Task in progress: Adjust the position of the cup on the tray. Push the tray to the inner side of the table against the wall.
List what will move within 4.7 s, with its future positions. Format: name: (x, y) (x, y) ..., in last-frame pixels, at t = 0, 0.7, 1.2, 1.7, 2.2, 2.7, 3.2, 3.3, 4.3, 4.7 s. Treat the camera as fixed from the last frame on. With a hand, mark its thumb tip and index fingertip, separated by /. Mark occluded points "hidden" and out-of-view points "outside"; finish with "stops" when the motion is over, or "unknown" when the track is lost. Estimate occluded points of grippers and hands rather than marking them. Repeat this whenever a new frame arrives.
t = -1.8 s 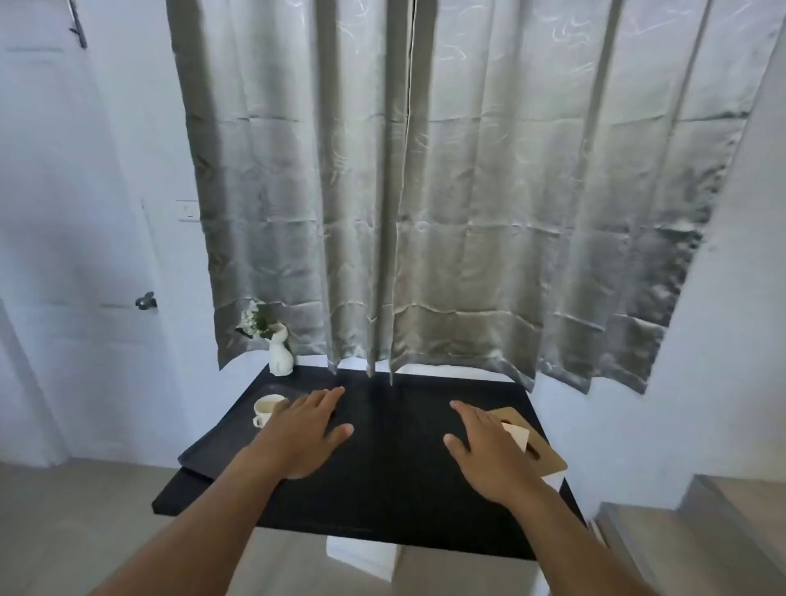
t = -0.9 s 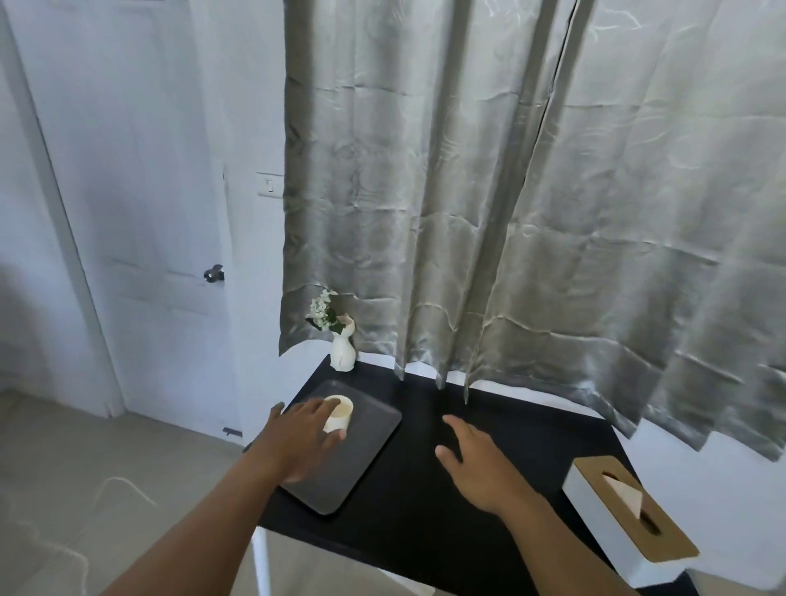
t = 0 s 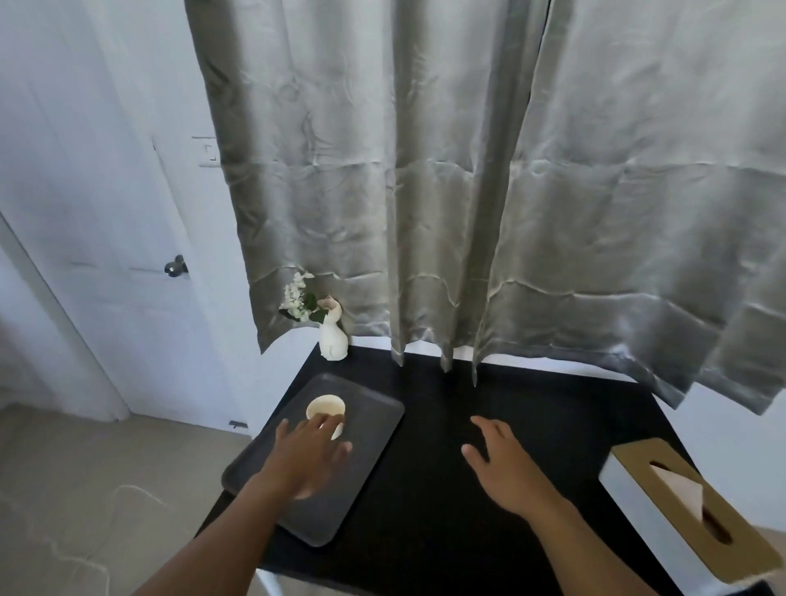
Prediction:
dark gray tray with a cream cup: (324, 457) (324, 457) (324, 457) (313, 442) (316, 446) (322, 446) (353, 440) (358, 435) (383, 399) (386, 398)
left hand: (350, 440)/(344, 419) (335, 431)/(332, 409) (289, 428)/(290, 410) (259, 453)/(270, 433) (244, 476)/(261, 436) (251, 466)/(260, 442) (281, 446)/(286, 446) (286, 440)/(291, 438) (319, 420)/(320, 415) (326, 420)/(322, 412)
right hand: (461, 446)/(469, 409) (426, 436)/(431, 411) (358, 457)/(375, 436) (329, 483)/(355, 472) (318, 507)/(347, 494) (332, 502)/(360, 494) (373, 484)/(398, 484) (382, 476)/(405, 477) (416, 427)/(430, 426) (418, 424)/(430, 421)

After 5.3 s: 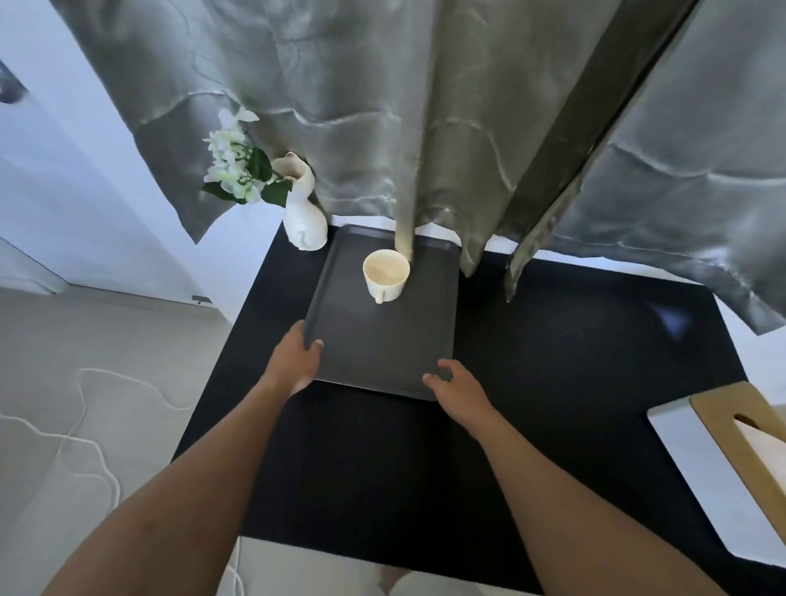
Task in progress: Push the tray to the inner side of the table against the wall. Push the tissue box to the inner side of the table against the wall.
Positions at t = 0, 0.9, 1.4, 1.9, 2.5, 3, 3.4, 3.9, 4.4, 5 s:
white tissue box with wooden lid: (729, 465) (729, 465) (729, 465) (709, 454) (695, 467) (672, 445) (648, 396) (592, 338) (567, 303) (564, 284)
left hand: (319, 340)/(302, 323) (495, 409)/(490, 414) (757, 470)/(724, 456) (767, 449)/(746, 399) (739, 442)/(698, 401) (707, 427)/(672, 381) (683, 381)/(645, 334) (601, 314)/(563, 283) (565, 274)/(531, 254) (558, 249)/(535, 243)
right hand: (425, 372)/(440, 358) (651, 449)/(628, 480) outside outside outside outside (766, 416)/(775, 408) (673, 334)/(684, 325) (632, 289)/(640, 287) (623, 265)/(626, 269)

